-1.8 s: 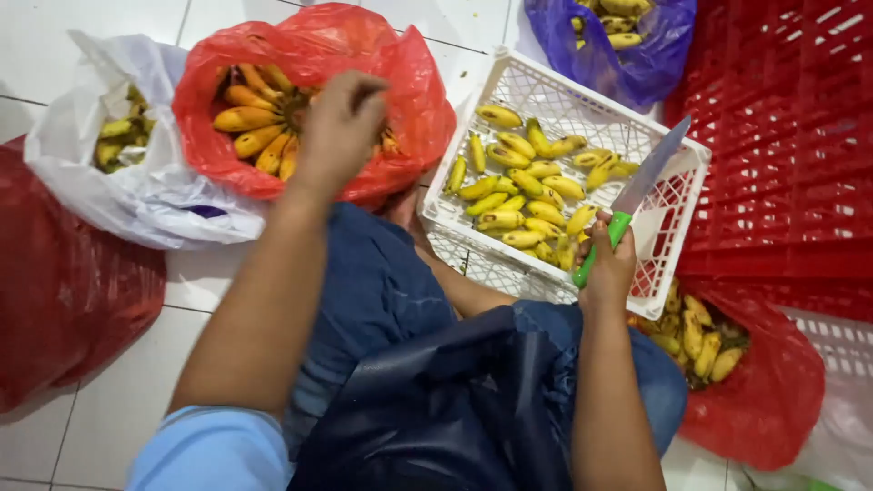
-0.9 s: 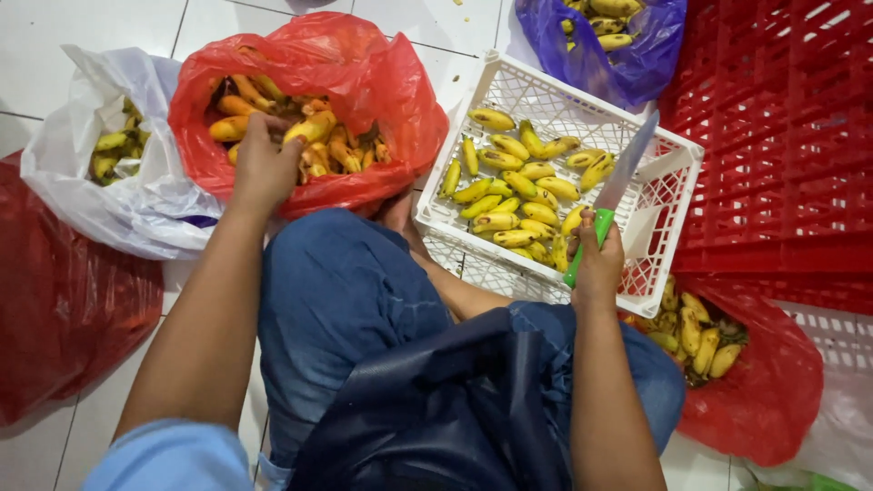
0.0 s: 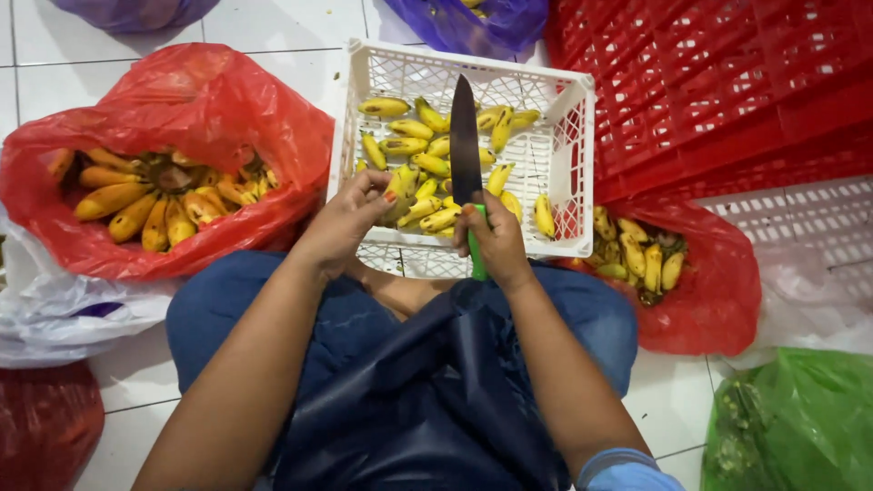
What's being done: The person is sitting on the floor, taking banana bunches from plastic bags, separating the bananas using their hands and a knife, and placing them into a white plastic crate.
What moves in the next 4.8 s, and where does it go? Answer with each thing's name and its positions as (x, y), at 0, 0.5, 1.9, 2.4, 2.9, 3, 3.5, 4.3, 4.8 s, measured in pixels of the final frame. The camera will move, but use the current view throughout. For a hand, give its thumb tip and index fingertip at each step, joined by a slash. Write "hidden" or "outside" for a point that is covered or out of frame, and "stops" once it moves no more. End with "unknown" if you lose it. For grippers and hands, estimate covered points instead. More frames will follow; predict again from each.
green-handled knife: (467, 175) hidden (596, 257) (694, 292) (677, 295) (675, 294) (653, 283) (663, 281) (710, 287)
small yellow banana: (397, 191) (402, 206) (536, 248) (607, 285) (605, 295) (604, 293) (593, 290) (598, 294) (530, 190)
left hand: (388, 197)/(391, 180) (407, 212)/(407, 190) (578, 270)/(577, 246) (666, 318)/(675, 291) (663, 327)/(668, 301) (662, 324)/(664, 303) (636, 319)/(635, 295) (654, 327)/(654, 298) (572, 217)/(561, 184)
right hand: (468, 205)/(457, 202) (465, 230)/(451, 180) (603, 288)/(601, 248) (698, 317)/(695, 291) (673, 315)/(677, 299) (671, 311)/(677, 298) (649, 305)/(656, 292) (666, 312)/(666, 298) (729, 301)/(720, 299)

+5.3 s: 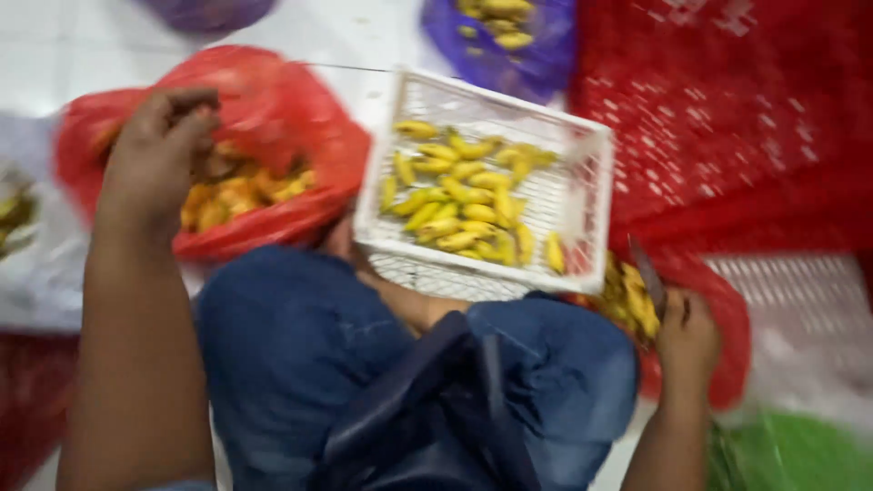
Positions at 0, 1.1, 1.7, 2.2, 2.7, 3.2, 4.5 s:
green-handled knife: (656, 293) (600, 268) (602, 271) (601, 278) (601, 273) (604, 275) (527, 307)
bunch of yellow bananas: hidden hidden hidden (219, 180) (178, 182) (172, 161) (411, 210)
left hand: (206, 119)/(213, 97) (205, 197)/(222, 170) (217, 190)/(220, 193) (230, 196)/(229, 179) (190, 188)/(188, 179) (126, 164)/(99, 130) (393, 220)/(388, 197)
right hand: (675, 299)/(676, 298) (616, 275)/(615, 272) (623, 273)/(617, 275) (621, 278)/(615, 282) (622, 278)/(618, 282) (620, 283)/(619, 284) (515, 292)/(499, 273)

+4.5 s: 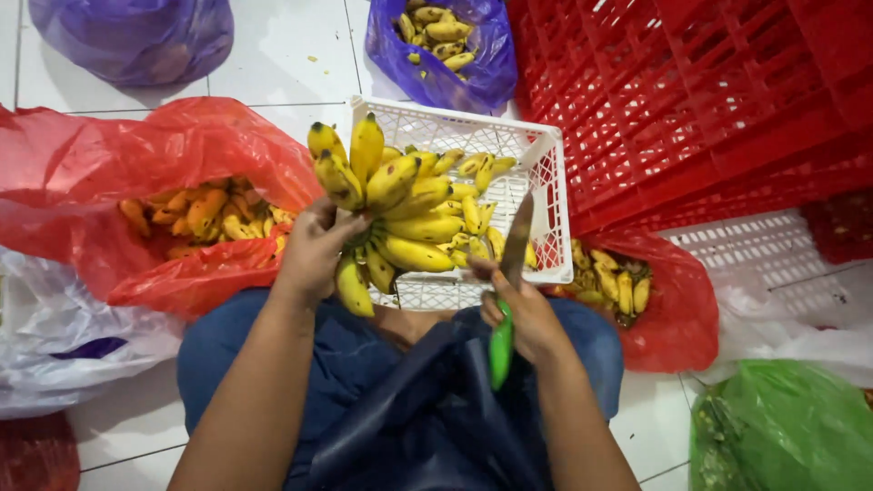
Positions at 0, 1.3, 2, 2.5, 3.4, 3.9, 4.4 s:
green-handled knife: (509, 286) (472, 260) (476, 254) (478, 270) (491, 254) (474, 186) (471, 227)
bunch of yellow bananas: (386, 207) (422, 230) (423, 218) (307, 159) (378, 182) (382, 181) (374, 192)
left hand: (370, 219)/(362, 197) (409, 263)/(384, 207) (397, 254)/(389, 223) (306, 194)/(283, 187) (353, 220)/(336, 195) (365, 225)/(341, 181) (361, 234)/(329, 203)
right hand: (495, 274)/(479, 258) (473, 256)/(446, 247) (474, 244)/(453, 227) (466, 258)/(459, 237) (478, 253)/(484, 226) (471, 209)/(484, 167) (440, 225)/(451, 184)

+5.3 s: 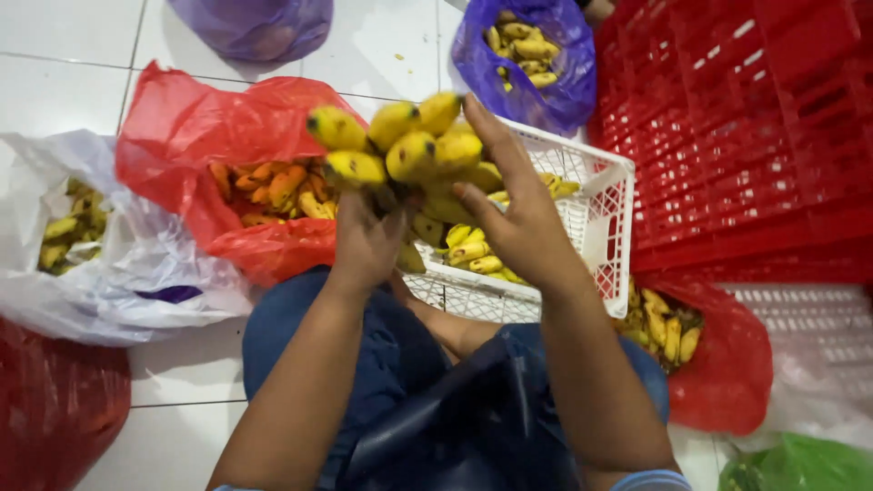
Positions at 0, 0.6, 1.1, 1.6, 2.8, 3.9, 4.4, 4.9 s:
bunch of yellow bananas: (406, 161) (298, 95) (291, 123) (350, 138) (356, 180) (345, 131) (346, 129) (353, 130)
pair of yellow bananas: hidden (329, 39) (317, 70) (392, 99) (487, 107) hidden hidden hidden
left hand: (411, 204)/(396, 172) (314, 124)/(299, 85) (303, 137)/(284, 99) (355, 162)/(348, 130) (364, 195)/(371, 150) (359, 141)/(336, 110) (363, 143)/(343, 125) (368, 148)/(352, 122)
right hand: (453, 193)/(465, 109) (391, 83)/(363, 30) (323, 51)/(314, 3) (394, 82)/(383, 66) (502, 87)/(496, 65) (397, 156)/(403, 88) (385, 165)/(400, 116) (409, 147)/(418, 108)

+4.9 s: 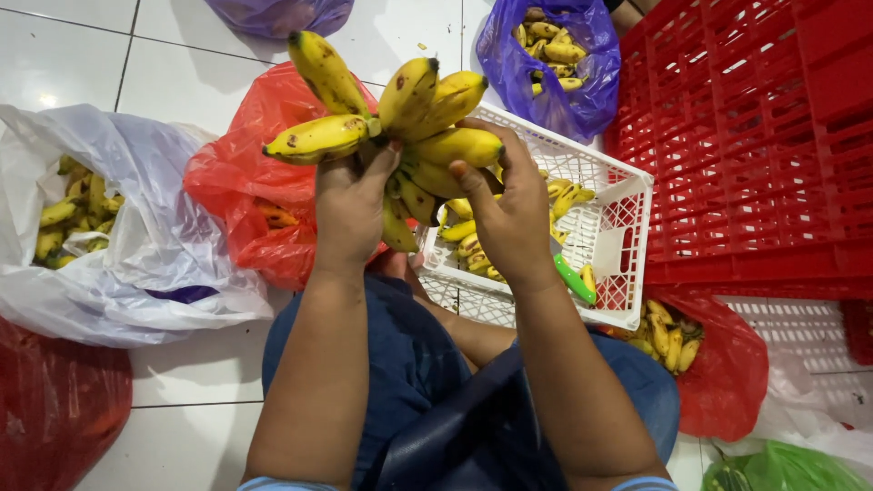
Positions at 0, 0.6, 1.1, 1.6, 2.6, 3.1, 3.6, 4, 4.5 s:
bunch of yellow bananas: (386, 136) (360, 133) (347, 134) (362, 139) (373, 136) (328, 128) (368, 142) (370, 147) (380, 155)
plump yellow banana: (456, 147) (573, 135) hidden hidden hidden hidden hidden hidden hidden
spotted yellow banana: hidden (430, 177) (420, 164) (432, 179) (450, 178) (505, 207) hidden hidden hidden
pair of green-tipped yellow bananas: hidden hidden hidden hidden hidden (398, 115) (447, 155) (447, 163) (456, 159)
left hand: (397, 155)/(382, 125) (377, 151)/(355, 117) (353, 138)/(332, 112) (379, 152)/(362, 125) (393, 152)/(377, 127) (313, 138)/(291, 110) (365, 156)/(350, 117) (367, 158)/(355, 120) (382, 160)/(387, 137)
right hand: (450, 164)/(462, 122) (580, 144)/(564, 109) (487, 221)/(498, 207) (420, 197)/(442, 155) (467, 181)/(463, 164) (507, 213)/(514, 200) (451, 195)/(473, 118) (448, 192)/(449, 129) (464, 174)/(470, 110)

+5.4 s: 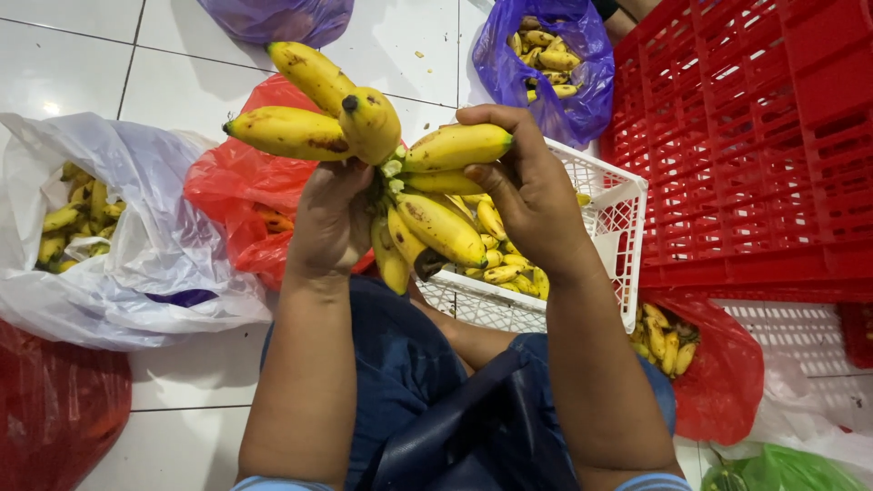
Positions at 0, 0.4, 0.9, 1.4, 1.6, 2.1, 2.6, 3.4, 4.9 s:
bunch of yellow bananas: (375, 161) (370, 159) (374, 160) (385, 167) (387, 167) (390, 175) (390, 161) (336, 140) (364, 173)
pair of green-tipped yellow bananas: (456, 157) (445, 160) (448, 165) (464, 172) (467, 172) (471, 174) (463, 152) (489, 219) hidden
left hand: (357, 173)/(367, 136) (359, 161)/(367, 138) (357, 164)/(368, 144) (371, 172)/(382, 147) (373, 174)/(386, 151) (375, 175)/(390, 147) (410, 177)/(411, 162) (323, 139)/(332, 114) (346, 141)/(381, 139)
right hand: (468, 167)/(468, 111) (501, 164)/(471, 111) (470, 194)/(462, 163) (454, 189)/(456, 140) (460, 191)/(457, 144) (469, 193)/(458, 147) (453, 185)/(466, 139) (481, 228)/(489, 206) (422, 184)/(422, 143)

